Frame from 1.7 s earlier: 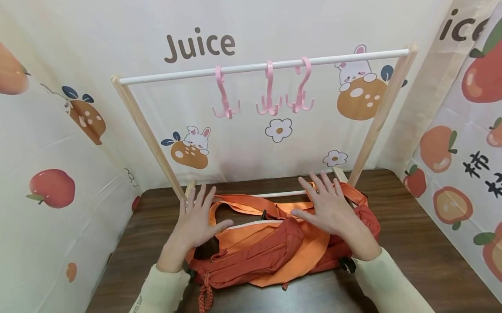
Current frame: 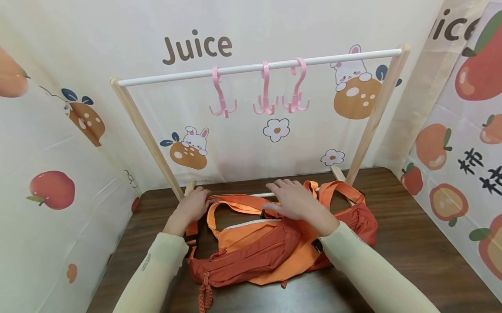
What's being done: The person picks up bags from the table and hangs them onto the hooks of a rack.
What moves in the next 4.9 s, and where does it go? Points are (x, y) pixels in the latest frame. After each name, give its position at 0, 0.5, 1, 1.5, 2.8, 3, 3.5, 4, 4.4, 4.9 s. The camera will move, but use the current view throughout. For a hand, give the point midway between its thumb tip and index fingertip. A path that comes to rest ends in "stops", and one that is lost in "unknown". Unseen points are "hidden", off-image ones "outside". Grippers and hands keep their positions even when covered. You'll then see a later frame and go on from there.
rust-red waist bag: (249, 257) (249, 257) (249, 259) (250, 262) (243, 257) (240, 246) (234, 221) (235, 199) (239, 201) (242, 196)
left hand: (209, 198) (206, 196) (206, 183) (208, 170) (188, 149) (186, 141) (190, 119) (189, 103) (195, 103) (198, 103)
right hand: (265, 196) (262, 197) (256, 190) (247, 183) (243, 157) (243, 148) (248, 129) (248, 116) stops

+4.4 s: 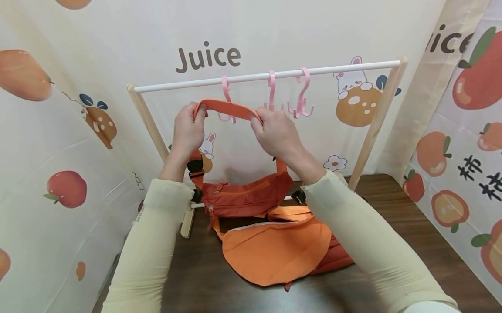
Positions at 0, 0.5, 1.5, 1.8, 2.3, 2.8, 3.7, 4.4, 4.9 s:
left hand: (205, 109) (208, 108) (211, 112) (212, 116) (211, 135) (204, 165) (200, 171) (196, 180) (215, 186)
right hand: (254, 121) (256, 119) (256, 122) (256, 123) (263, 134) (268, 152) (271, 157) (282, 181) (285, 202)

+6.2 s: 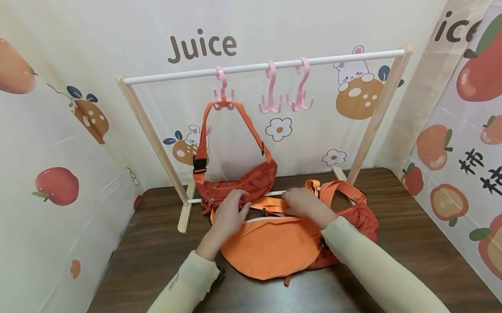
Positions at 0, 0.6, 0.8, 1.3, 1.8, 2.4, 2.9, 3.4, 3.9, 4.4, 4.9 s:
bright orange waist bag: (272, 247) (271, 246) (271, 246) (271, 247) (273, 248) (274, 250) (275, 250) (274, 249) (272, 234) (268, 209) (266, 190)
left hand: (250, 201) (252, 202) (252, 203) (258, 205) (257, 201) (242, 174) (231, 165) (242, 152) (239, 135) (237, 109) (237, 99)
right hand: (285, 209) (279, 206) (280, 204) (276, 203) (271, 192) (276, 171) (290, 158) (283, 148) (283, 130) (285, 108) (284, 98)

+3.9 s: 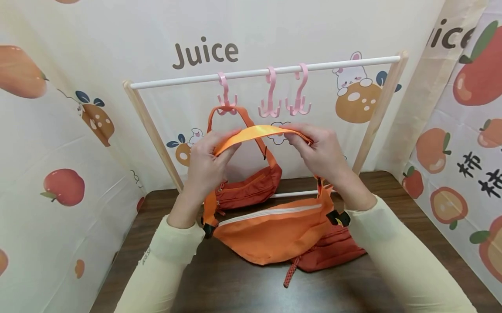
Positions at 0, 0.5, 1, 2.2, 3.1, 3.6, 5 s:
bright orange waist bag: (271, 231) (267, 207) (265, 190) (270, 190) stops
left hand: (240, 137) (239, 112) (238, 103) (247, 108) (245, 135) (245, 152) (249, 164)
right hand: (283, 133) (284, 112) (284, 102) (289, 104) (286, 119) (286, 134) (293, 145)

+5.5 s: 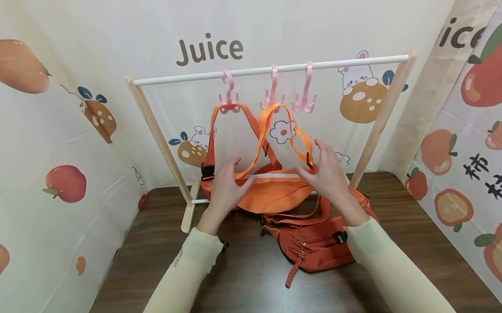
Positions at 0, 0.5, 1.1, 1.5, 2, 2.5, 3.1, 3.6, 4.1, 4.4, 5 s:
rust-red waist bag: (322, 244) (322, 244) (322, 244) (322, 244) (322, 244) (325, 243) (326, 245) (322, 249) (317, 253) (318, 252) (314, 248)
left hand: (248, 168) (248, 176) (252, 190) (258, 198) (266, 205) (273, 213) (286, 221) (292, 223) (286, 213) (280, 204) (275, 194)
right hand: (306, 153) (311, 167) (322, 187) (328, 196) (322, 206) (321, 207) (323, 198) (316, 195) (310, 188) (313, 186) (315, 180)

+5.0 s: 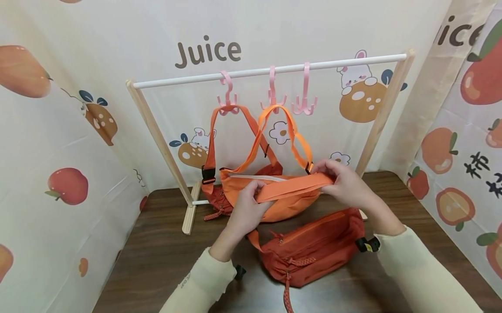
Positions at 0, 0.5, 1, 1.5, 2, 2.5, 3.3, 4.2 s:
rust-red waist bag: (312, 248) (302, 240) (304, 215) (308, 216) (309, 205) (313, 190) stops
left hand: (274, 194) (281, 166) (297, 150) (299, 139) (288, 118) (287, 101) (289, 103) (291, 125)
right hand: (315, 180) (311, 167) (311, 147) (307, 139) (318, 115) (320, 98) (320, 101) (323, 110)

